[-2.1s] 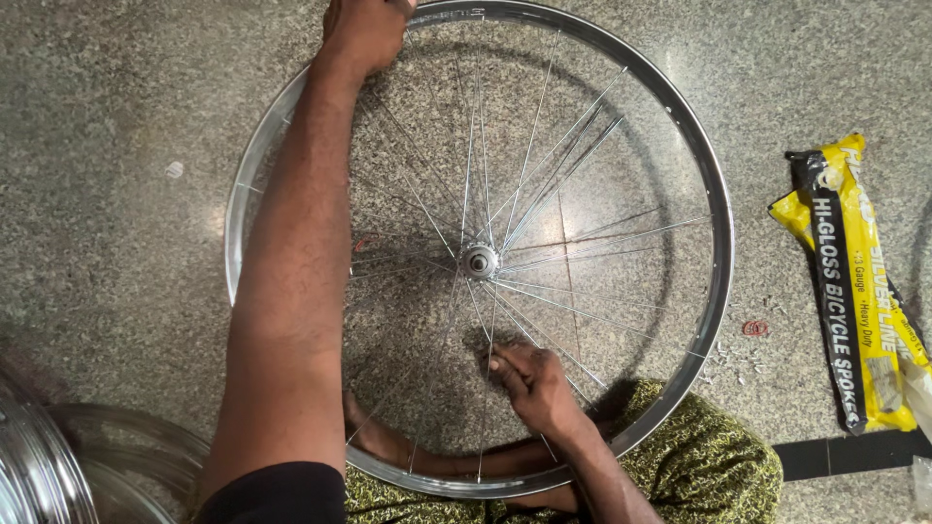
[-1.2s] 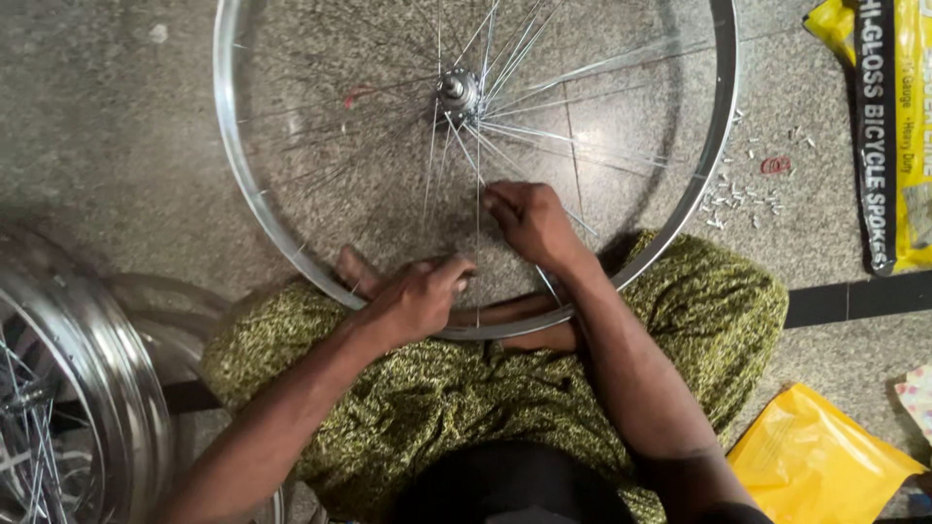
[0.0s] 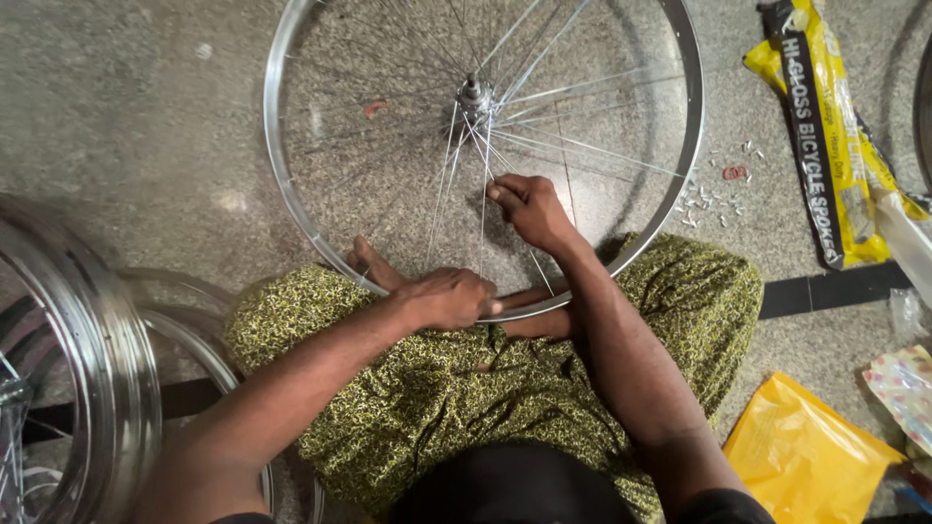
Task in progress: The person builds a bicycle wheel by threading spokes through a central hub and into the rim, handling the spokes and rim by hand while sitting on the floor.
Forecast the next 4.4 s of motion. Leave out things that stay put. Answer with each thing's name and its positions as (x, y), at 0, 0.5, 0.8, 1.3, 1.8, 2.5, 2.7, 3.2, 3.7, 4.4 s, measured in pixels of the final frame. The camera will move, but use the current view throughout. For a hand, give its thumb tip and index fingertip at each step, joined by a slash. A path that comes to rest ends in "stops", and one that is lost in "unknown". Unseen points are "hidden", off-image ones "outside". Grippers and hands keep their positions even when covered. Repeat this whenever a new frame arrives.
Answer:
silver spoked bicycle wheel: (476, 105) (482, 99) (489, 91) (479, 97) stops
left hand: (484, 306)/(471, 314) (543, 272)/(549, 281) (555, 268)/(546, 280) (556, 263)/(548, 262) (568, 265)/(559, 264) stops
right hand: (491, 188)/(500, 211) (495, 182)/(496, 195) (547, 173)/(535, 155) (593, 314)/(582, 302) (578, 301)/(581, 297) (567, 300)/(574, 302) (574, 300)/(578, 301) (571, 298)/(578, 294) stops

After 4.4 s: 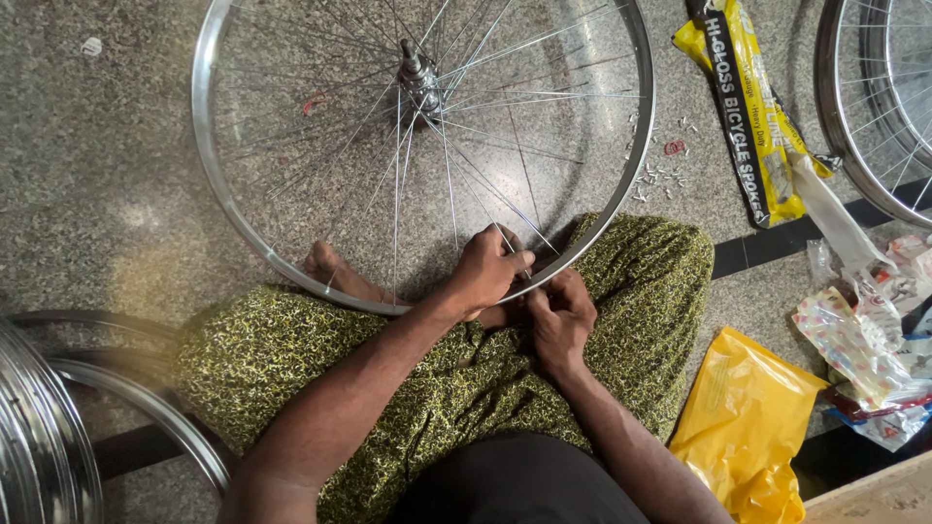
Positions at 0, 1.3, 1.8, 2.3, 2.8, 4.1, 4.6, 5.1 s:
silver spoked bicycle wheel: (421, 84) (418, 75) (419, 71) (417, 63) (416, 63) (420, 65) (422, 66) (411, 65)
left hand: (528, 258)/(518, 253) (526, 265)/(516, 274) (530, 265)/(518, 272) (533, 256)/(517, 272) (524, 257)/(507, 265) (520, 263)/(513, 266) (515, 262)/(503, 270) (478, 241)/(474, 222)
right hand: (537, 286)/(537, 283) (529, 286)/(535, 283) (529, 284)/(535, 276) (527, 281)/(531, 276) (527, 278)/(533, 275) (529, 285)/(532, 284) (525, 297)/(526, 303) (524, 80)/(527, 66)

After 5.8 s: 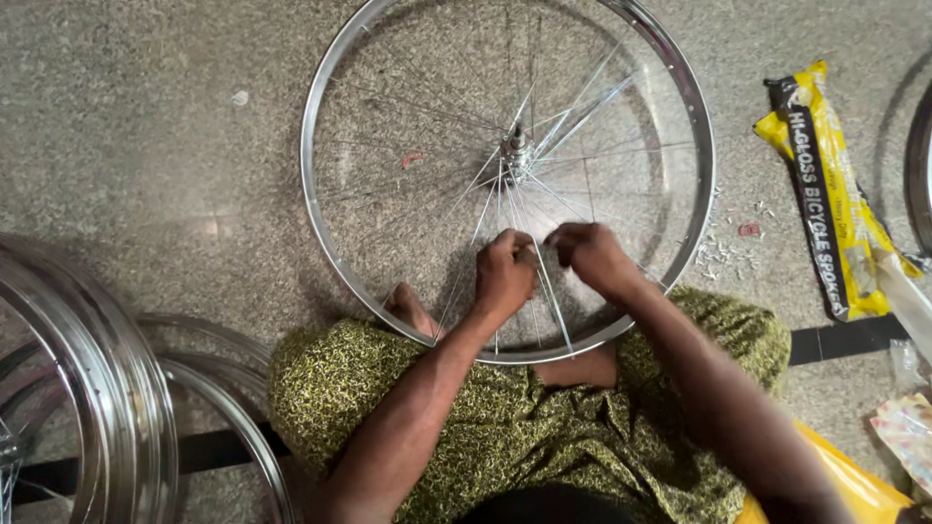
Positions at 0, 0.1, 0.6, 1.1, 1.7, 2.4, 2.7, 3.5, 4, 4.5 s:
silver spoked bicycle wheel: (514, 160) (516, 160) (514, 163) (516, 162) (525, 153) (503, 133) stops
left hand: (533, 247)/(534, 242) (528, 240)/(532, 237) (531, 247)/(528, 250) (551, 246)/(555, 249) (589, 318)/(581, 319) (579, 292)/(572, 292) (587, 291)/(578, 289) stops
right hand: (556, 241)/(543, 246) (564, 200)/(552, 196) (573, 147)/(581, 154) (546, 338)/(537, 317) (670, 396)/(654, 378) (641, 317)/(627, 309) (623, 333)/(616, 325) (597, 324)/(602, 327) stops

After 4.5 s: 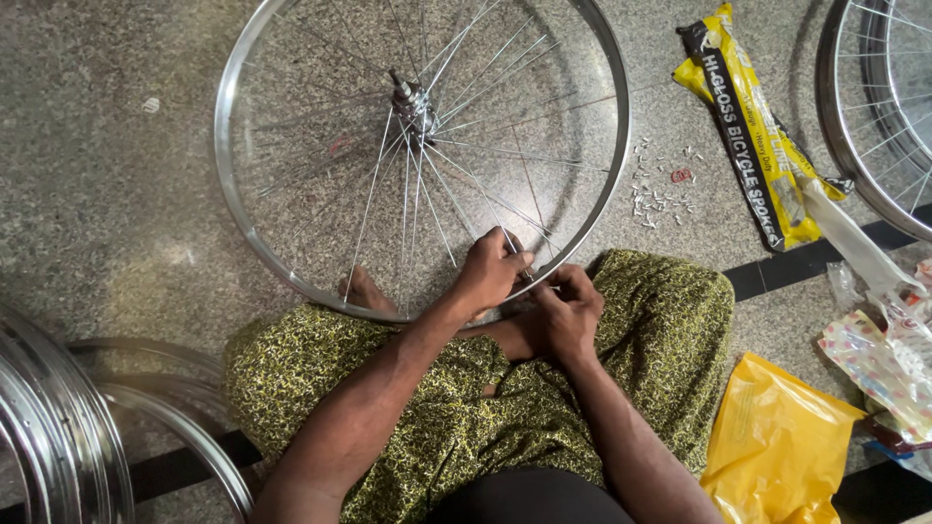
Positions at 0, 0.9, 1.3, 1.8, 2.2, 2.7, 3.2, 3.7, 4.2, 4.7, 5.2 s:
left hand: (528, 257)/(520, 258) (528, 258)/(513, 264) (529, 272)/(520, 281) (529, 272)/(513, 285) (531, 271)/(519, 283) (533, 270)/(528, 273) (520, 284)/(498, 299) (528, 248)/(525, 256) (533, 251)/(530, 251) (530, 254)/(525, 246) (531, 260)/(522, 256)
right hand: (541, 286)/(545, 285) (536, 285)/(543, 285) (535, 286)/(545, 286) (535, 289)/(542, 286) (537, 287)/(541, 285) (723, 229)/(741, 209) (637, 209)/(639, 172) (658, 224)/(632, 212) (741, 177)/(733, 169) (652, 241)/(651, 229) (552, 290)/(553, 286)

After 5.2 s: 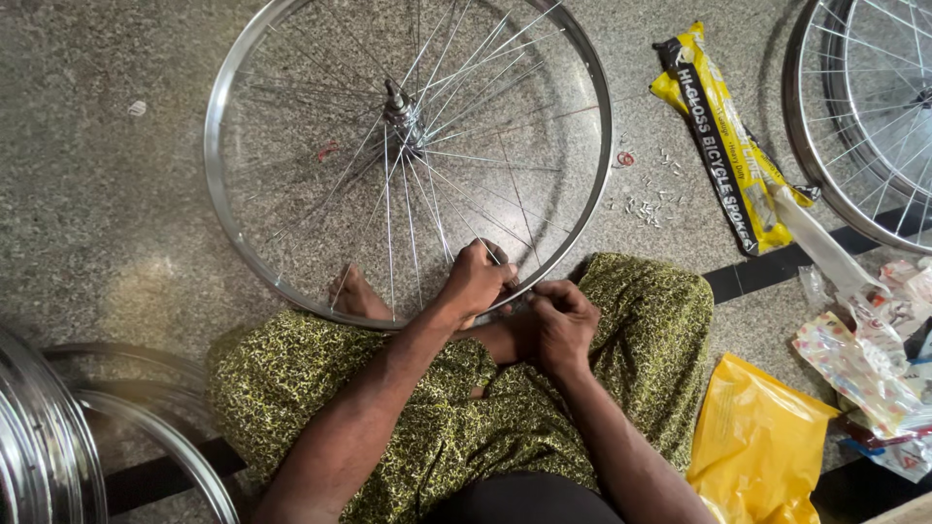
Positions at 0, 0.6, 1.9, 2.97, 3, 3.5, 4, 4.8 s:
left hand: (514, 267)/(506, 264) (511, 270)/(504, 268) (507, 269)/(494, 280) (505, 276)/(493, 287) (505, 273)/(488, 287) (472, 238)/(472, 231) (424, 165)/(410, 149) (423, 182)/(409, 166)
right hand: (535, 297)/(536, 293) (524, 293)/(537, 291) (516, 290)/(521, 291) (554, 276)/(551, 271) (559, 273)/(558, 266) (509, 120)/(508, 82) (494, 126)/(523, 123) (449, 109)/(453, 133)

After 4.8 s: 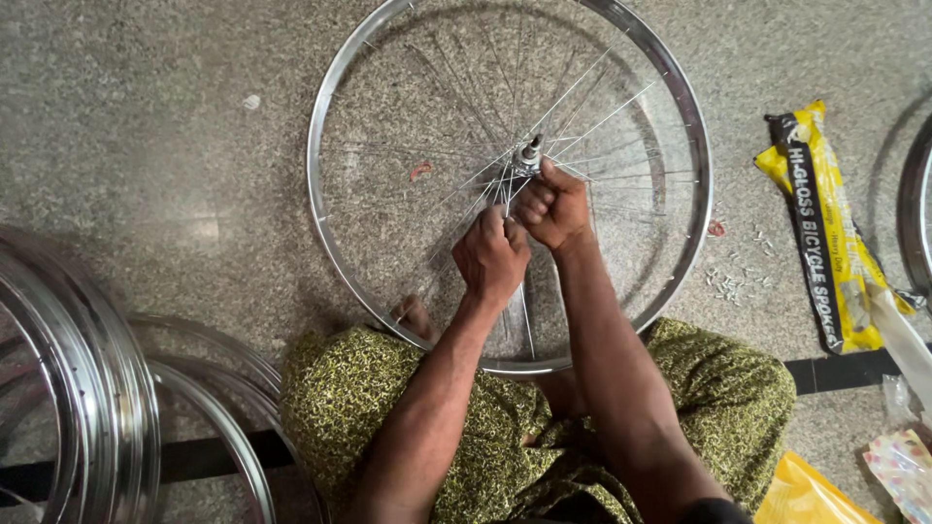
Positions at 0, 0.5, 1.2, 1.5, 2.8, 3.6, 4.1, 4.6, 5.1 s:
left hand: (514, 226)/(503, 209) (506, 218)/(501, 205) (516, 225)/(508, 218) (522, 227)/(507, 211) (515, 347)/(513, 331) (593, 315)/(584, 310) stops
right hand: (549, 159)/(549, 183) (581, 167)/(576, 170) (566, 210)/(566, 207) (592, 199)/(595, 194) (635, 326)/(624, 317) (615, 351)/(613, 342) (609, 361)/(606, 348) (596, 356)/(600, 358) (602, 351)/(608, 352)

